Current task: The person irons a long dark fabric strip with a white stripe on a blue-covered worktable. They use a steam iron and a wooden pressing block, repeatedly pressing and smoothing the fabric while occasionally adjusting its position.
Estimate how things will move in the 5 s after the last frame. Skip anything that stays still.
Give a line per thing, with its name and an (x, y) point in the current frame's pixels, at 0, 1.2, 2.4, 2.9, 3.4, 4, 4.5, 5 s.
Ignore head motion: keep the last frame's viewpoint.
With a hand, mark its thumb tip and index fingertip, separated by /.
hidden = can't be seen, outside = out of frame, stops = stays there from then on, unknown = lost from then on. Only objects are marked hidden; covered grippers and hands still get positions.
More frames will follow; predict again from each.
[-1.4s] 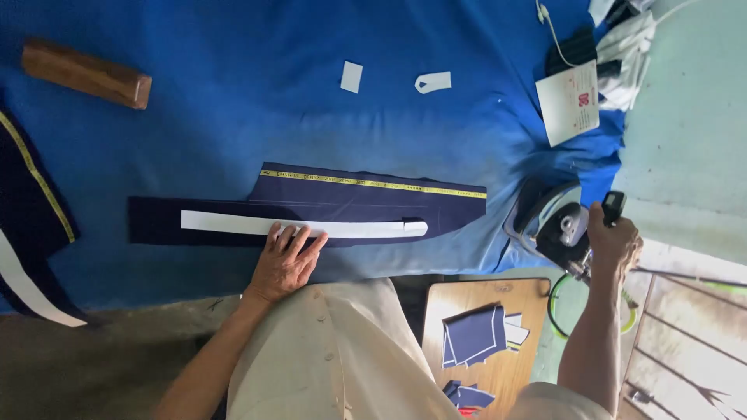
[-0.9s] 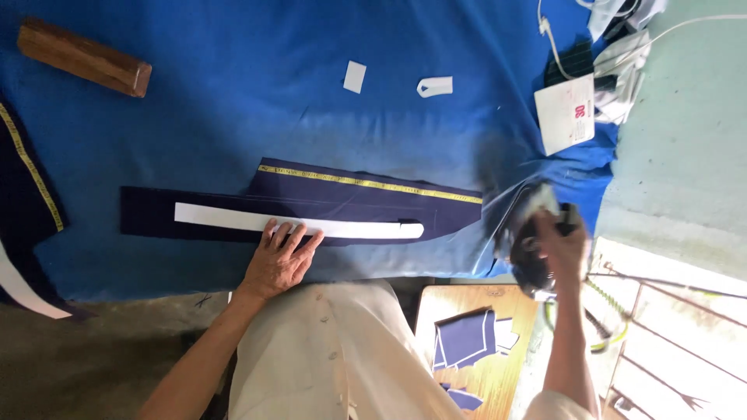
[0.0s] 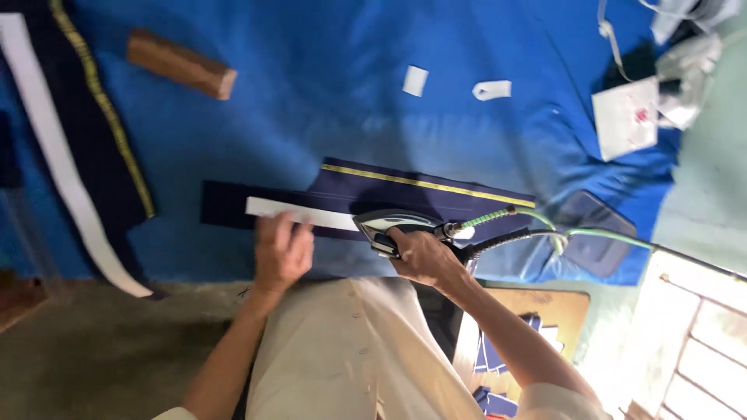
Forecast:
left hand: (307, 235)/(309, 223) (220, 192)/(181, 180) (219, 193)/(179, 179) (222, 194)/(184, 183) stops
right hand: (392, 261)/(394, 244) (394, 257)/(399, 247) (379, 259)/(393, 247) (407, 283)/(403, 219) (407, 269)/(397, 223) (382, 271)/(405, 249) (391, 263)/(404, 250) (396, 265)/(409, 254)

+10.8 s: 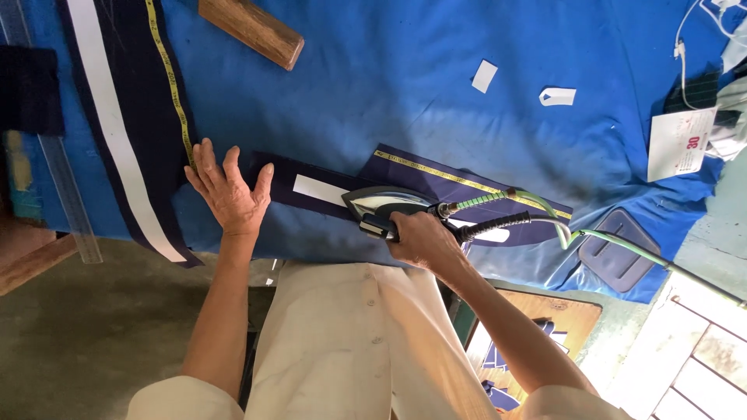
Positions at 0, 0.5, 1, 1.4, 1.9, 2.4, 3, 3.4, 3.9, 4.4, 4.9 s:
steam iron: (389, 211) (391, 212) (392, 212) (394, 212) (403, 215) (417, 229) (322, 192) (328, 190) (330, 186) (340, 196) (361, 207)
left hand: (274, 166)/(235, 148) (273, 166)/(234, 148) (274, 166)/(235, 149) (274, 166)/(235, 148) (274, 166)/(235, 149) (272, 165)/(231, 148) (268, 161)/(230, 145) (259, 159)/(229, 145) (263, 152)/(236, 143) (329, 65)/(334, 68) (480, 88)/(493, 63)
right hand: (388, 248)/(393, 233) (391, 247)/(397, 234) (393, 246)/(400, 236) (395, 247)/(402, 236) (406, 249)/(411, 239) (417, 257)/(424, 245) (324, 226)/(330, 211) (321, 221)/(329, 208) (317, 219)/(328, 215) (325, 225)/(328, 215) (323, 224)/(323, 221)

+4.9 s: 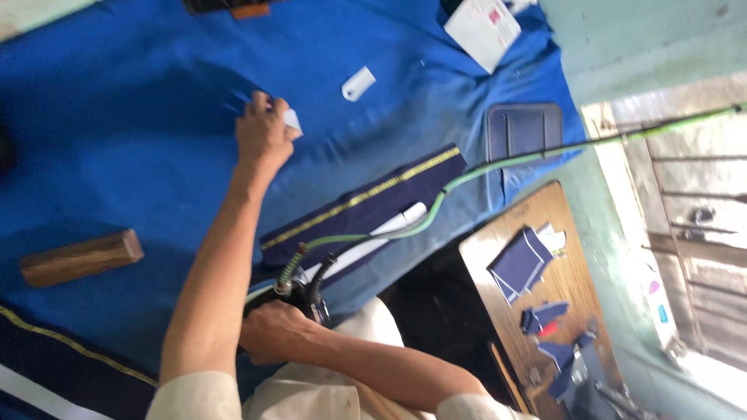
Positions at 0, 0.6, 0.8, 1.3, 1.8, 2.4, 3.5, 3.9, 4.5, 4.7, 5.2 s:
steam iron: (280, 303) (268, 306) (264, 302) (247, 321) (243, 319) (236, 325) (256, 315) (311, 292) (262, 310) (238, 319) (215, 331)
small white rectangular patch: (292, 121) (157, 300) (160, 347) (157, 355) (161, 348) (161, 348) (176, 347) (199, 342) (181, 342) (143, 347) (126, 346)
left hand: (294, 132)/(282, 110) (148, 309)/(136, 300) (158, 356)/(139, 353) (156, 358)/(129, 362) (199, 333)/(131, 358) (199, 336)/(137, 353) (178, 353)/(183, 347) (206, 343)/(201, 341) (176, 346)/(183, 351) (139, 351)/(146, 356) (109, 287)/(84, 256)
right hand: (258, 347)/(259, 341) (271, 340)/(277, 327) (271, 333)/(274, 307) (258, 342)/(270, 325) (252, 348)/(260, 327) (252, 350)/(259, 337) (265, 341)/(271, 323) (322, 317)/(327, 299) (275, 341)/(277, 322) (251, 353)/(253, 326) (229, 359)/(242, 342)

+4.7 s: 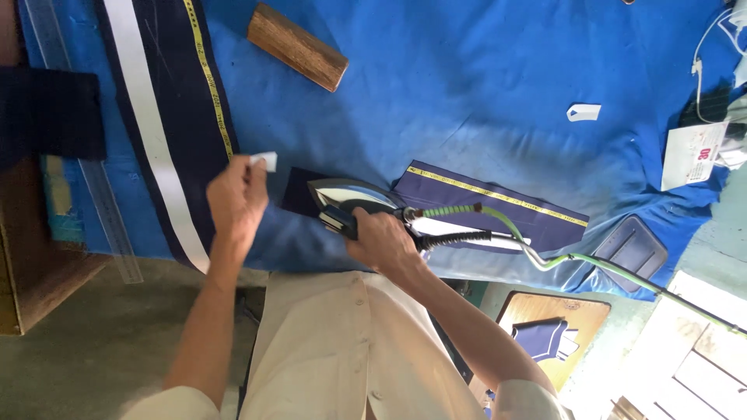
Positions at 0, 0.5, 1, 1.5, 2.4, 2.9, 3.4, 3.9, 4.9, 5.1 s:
small white rectangular patch: (264, 161) (254, 148) (244, 135) stops
wooden pressing block: (296, 47) (296, 47) (320, 87) stops
left hand: (261, 162)/(258, 170) (298, 91)/(324, 50) (345, 110)/(347, 64) stops
right hand: (348, 243)/(357, 223) (340, 234)/(354, 229) (321, 236)/(353, 228) (348, 259)/(380, 206) (346, 253)/(366, 193) (356, 253)/(360, 198) (353, 248)/(361, 195) (351, 250)/(359, 194) (330, 250)/(358, 194) (342, 242)/(365, 198)

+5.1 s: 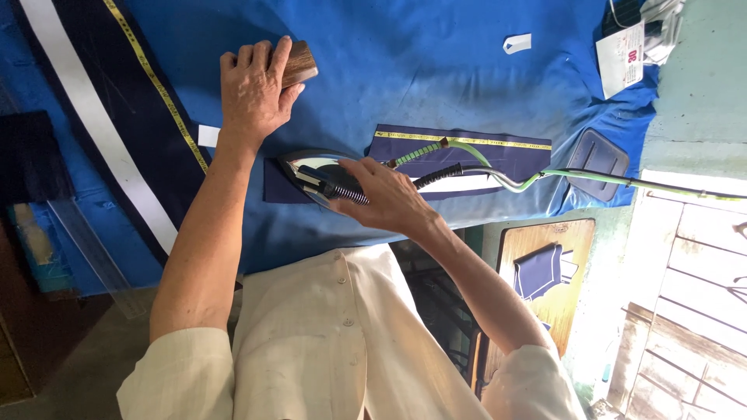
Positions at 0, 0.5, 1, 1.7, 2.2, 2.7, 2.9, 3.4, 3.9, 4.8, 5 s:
wooden pressing block: (271, 68) (271, 68) (272, 67) (269, 72) (274, 69) (278, 59) (279, 58) (281, 67) (282, 89) (278, 86) (277, 85)
left hand: (300, 84)/(285, 39) (301, 83)/(284, 38) (300, 83)/(284, 37) (299, 83)/(284, 38) (305, 77)/(294, 32) (314, 70)/(297, 21) (315, 69)/(298, 22) (318, 76)/(298, 31) (314, 94)/(313, 49) (315, 89)/(292, 49) (314, 88)/(291, 48)
right hand: (331, 201)/(341, 161) (345, 217)/(340, 162) (328, 216)/(342, 155) (336, 209)/(348, 200) (337, 216)/(339, 202) (341, 209)/(347, 202) (341, 206)/(346, 200) (337, 206)/(348, 202) (338, 209)/(340, 202) (332, 206)/(346, 202) (334, 204)/(346, 202)

